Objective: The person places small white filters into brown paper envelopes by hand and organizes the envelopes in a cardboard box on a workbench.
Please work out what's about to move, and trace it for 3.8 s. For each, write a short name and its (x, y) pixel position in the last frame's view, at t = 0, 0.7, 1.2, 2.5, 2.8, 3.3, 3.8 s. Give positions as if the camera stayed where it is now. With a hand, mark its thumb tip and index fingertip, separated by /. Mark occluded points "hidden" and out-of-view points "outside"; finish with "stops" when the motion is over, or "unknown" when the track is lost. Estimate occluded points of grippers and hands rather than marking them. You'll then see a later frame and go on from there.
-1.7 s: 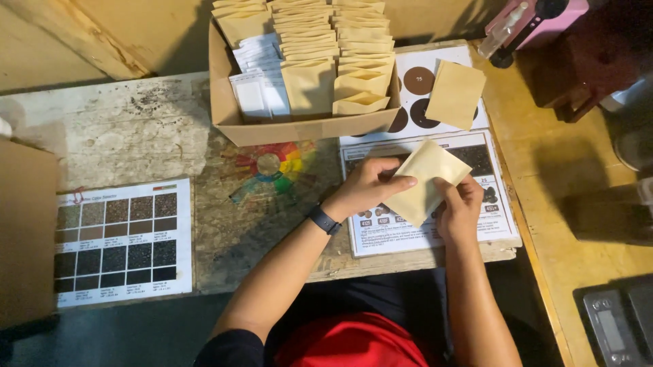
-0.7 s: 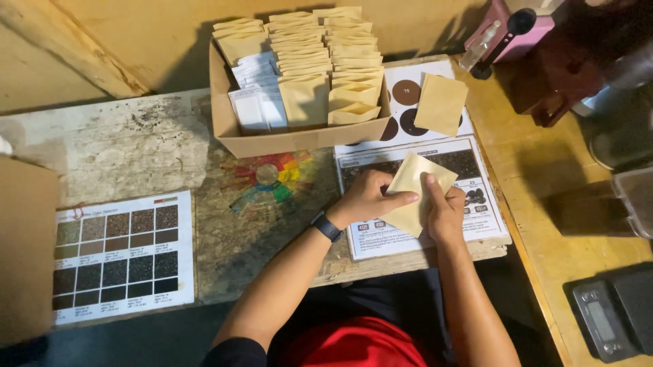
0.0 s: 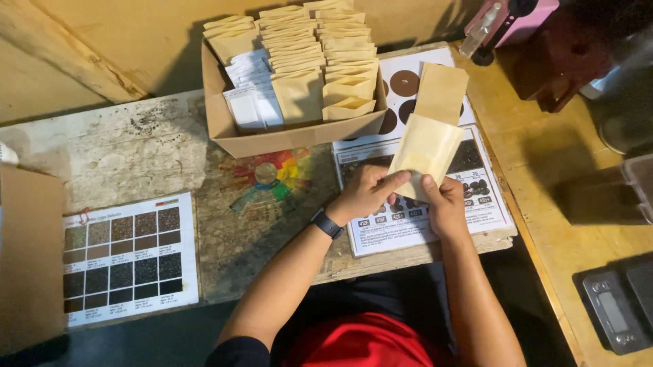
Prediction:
brown paper envelope: (423, 157) (415, 172) (412, 180) (413, 183) (415, 182) (414, 180) (409, 177)
left hand: (406, 173)/(395, 199) (407, 177)/(395, 192) (403, 174)/(391, 185) (413, 173)/(392, 186) (406, 173)/(394, 185) (412, 181)/(409, 185) (404, 168)/(401, 176)
right hand: (420, 170)/(415, 190) (416, 179)/(412, 198) (426, 175)/(425, 181) (428, 175)/(429, 178) (423, 180)/(427, 182) (418, 185)/(425, 188) (392, 194)/(403, 189)

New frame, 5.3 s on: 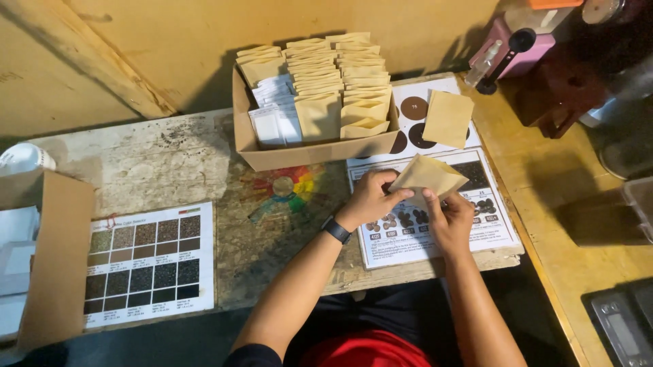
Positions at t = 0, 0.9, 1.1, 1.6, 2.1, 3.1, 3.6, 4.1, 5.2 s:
brown paper envelope: (428, 180) (431, 179) (428, 178) (432, 188) (424, 185) (421, 191) (418, 186) (419, 186) (436, 145)
left hand: (414, 191)/(396, 196) (413, 195)/(409, 188) (411, 191)/(408, 186) (427, 200)/(420, 195) (425, 182)/(403, 196) (416, 180)/(404, 186) (413, 172)/(409, 179) (410, 173)/(409, 179) (389, 165)/(393, 166)
right hand: (425, 192)/(424, 196) (425, 189)/(427, 201) (420, 189)/(426, 205) (439, 191)/(439, 196) (430, 194)/(429, 208) (431, 196)/(432, 209) (428, 197)/(430, 212) (430, 199)/(429, 208) (457, 140)/(463, 153)

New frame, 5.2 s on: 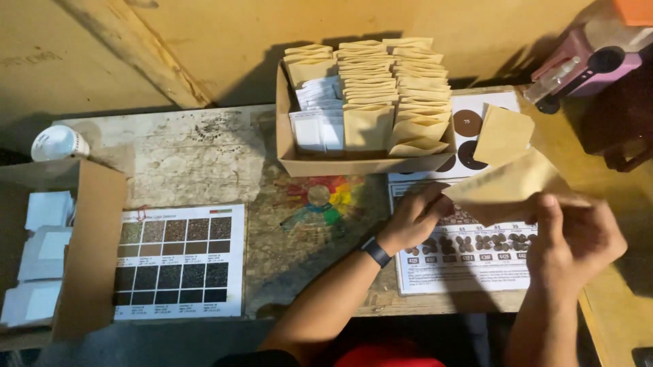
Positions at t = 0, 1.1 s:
brown paper envelope: (515, 189) (366, 127)
left hand: (452, 198)/(455, 198) (448, 221)/(431, 225)
right hand: (543, 189)/(548, 205) (364, 124)/(372, 112)

